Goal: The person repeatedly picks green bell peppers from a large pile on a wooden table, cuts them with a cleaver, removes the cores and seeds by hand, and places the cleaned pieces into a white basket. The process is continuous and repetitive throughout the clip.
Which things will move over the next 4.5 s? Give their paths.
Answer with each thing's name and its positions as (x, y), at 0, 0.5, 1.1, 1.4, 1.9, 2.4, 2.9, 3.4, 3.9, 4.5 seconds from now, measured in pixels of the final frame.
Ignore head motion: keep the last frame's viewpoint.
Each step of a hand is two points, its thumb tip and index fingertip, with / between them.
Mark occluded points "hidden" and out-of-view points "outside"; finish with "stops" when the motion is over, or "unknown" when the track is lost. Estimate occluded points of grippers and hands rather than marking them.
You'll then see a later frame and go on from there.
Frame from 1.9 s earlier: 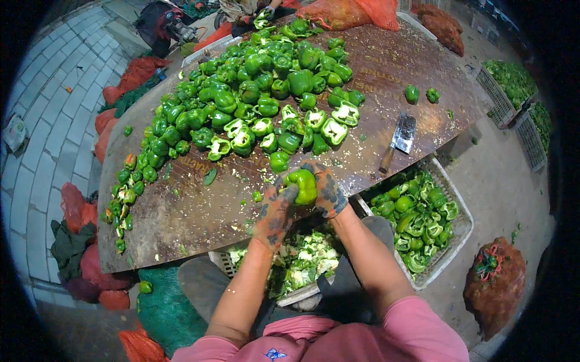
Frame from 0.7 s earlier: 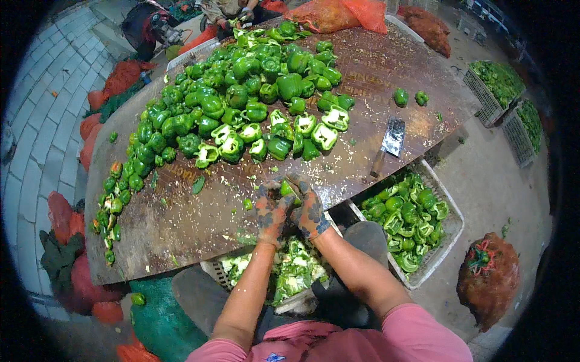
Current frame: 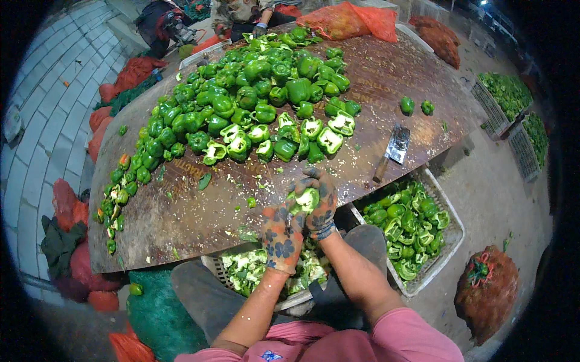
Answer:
light green pepper half: (305, 200) (289, 215) hidden hidden hidden hidden hidden hidden hidden hidden
small green pepper half: (266, 150) (266, 150) (266, 150) (267, 160) (304, 190) (320, 190) (357, 193) hidden hidden hidden
dark green pepper half: (285, 150) (285, 150) (285, 150) (285, 150) (285, 150) (285, 150) (285, 150) (295, 147) (317, 188) (334, 188)
narrow green pepper half: (304, 147) (304, 147) (304, 147) (304, 147) (304, 147) (304, 147) (304, 147) (311, 154) (299, 166) (299, 166)
blocky green pepper half: (289, 134) (289, 134) (289, 134) (289, 134) (289, 134) (289, 134) (289, 134) (305, 135) (286, 146) (286, 146)
left hand: (299, 215)/(294, 203) (276, 212)/(284, 212) (279, 200)/(264, 180) (276, 171)/(266, 164) (309, 200)/(307, 190) (322, 199)/(319, 192) (326, 212)/(320, 204) (303, 140)/(305, 136) (306, 197)/(308, 185) (333, 206)/(325, 196)
right hand: (321, 181)/(306, 172) (292, 207)/(285, 200) (350, 207)/(358, 193) (309, 180)/(303, 172) (309, 178)/(301, 176) (319, 177)/(309, 178) (359, 182)/(364, 173) (330, 144)/(327, 138) (315, 172)/(306, 169) (339, 174)/(331, 176)

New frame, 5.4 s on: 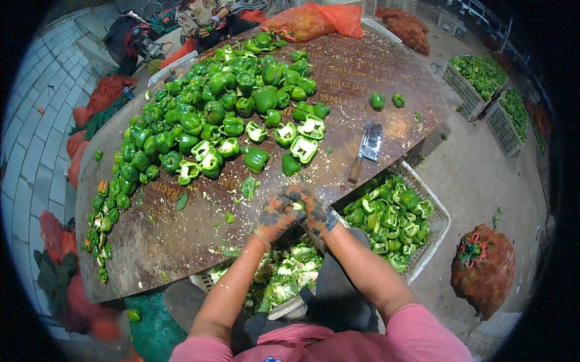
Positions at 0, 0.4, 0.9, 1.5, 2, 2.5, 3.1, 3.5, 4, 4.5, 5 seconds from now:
blocky green pepper half: (256, 160) (257, 154) (257, 193) (250, 206) (231, 196) hidden hidden hidden hidden hidden hidden
large open pepper half: (304, 149) (304, 149) (304, 149) (304, 149) (304, 149) (301, 154) (290, 197) hidden hidden hidden hidden
pointed green pepper half: (290, 165) (290, 165) (290, 165) (290, 165) (290, 165) (290, 165) (290, 165) (290, 165) (290, 174) (273, 179) (282, 181)
left hand: (298, 211)/(299, 207) (276, 185)/(264, 166) (247, 189)/(258, 177) (247, 202)/(257, 188) (247, 197)/(242, 186) (287, 169)/(294, 160) (293, 201)/(294, 197) (290, 230)/(278, 216) (287, 173)/(293, 173) (273, 184)/(277, 171) (282, 185)/(282, 172)
right hand: (293, 200)/(287, 189) (341, 190)/(344, 182) (265, 200)/(265, 190) (261, 206)/(257, 201) (271, 235)/(271, 227) (307, 178)/(305, 168) (299, 192)/(285, 183) (317, 208)/(319, 196) (299, 186)/(296, 177) (285, 189)/(276, 179) (286, 193)/(278, 182)

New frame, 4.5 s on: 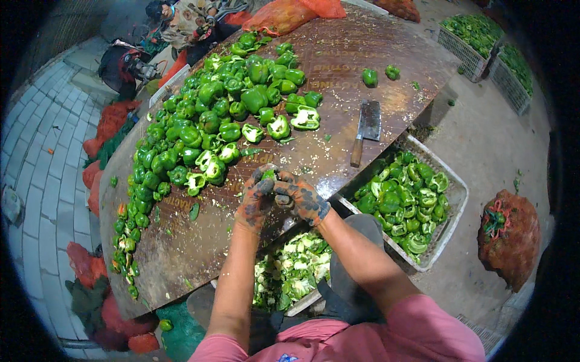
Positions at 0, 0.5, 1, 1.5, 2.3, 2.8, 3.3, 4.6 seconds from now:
pointed green pepper half: (268, 176) (279, 175) (336, 175) hidden hidden hidden hidden hidden
round open pepper half: (278, 128) (278, 128) (284, 125) (299, 177) (303, 193) (309, 176) (340, 171) hidden
left hand: (269, 181)/(273, 168) (278, 181)/(278, 168) (293, 153)/(284, 136) (292, 190)/(285, 179) (301, 206)/(301, 193) (301, 184)/(303, 179) (293, 167)/(300, 166) (304, 137)/(304, 127)
right hand: (286, 183)/(277, 175) (285, 187)/(278, 177) (282, 221)/(284, 210) (301, 172)/(290, 160) (293, 190)/(284, 181) (317, 162)/(308, 158) (355, 157)/(341, 151) (381, 214)/(385, 205)

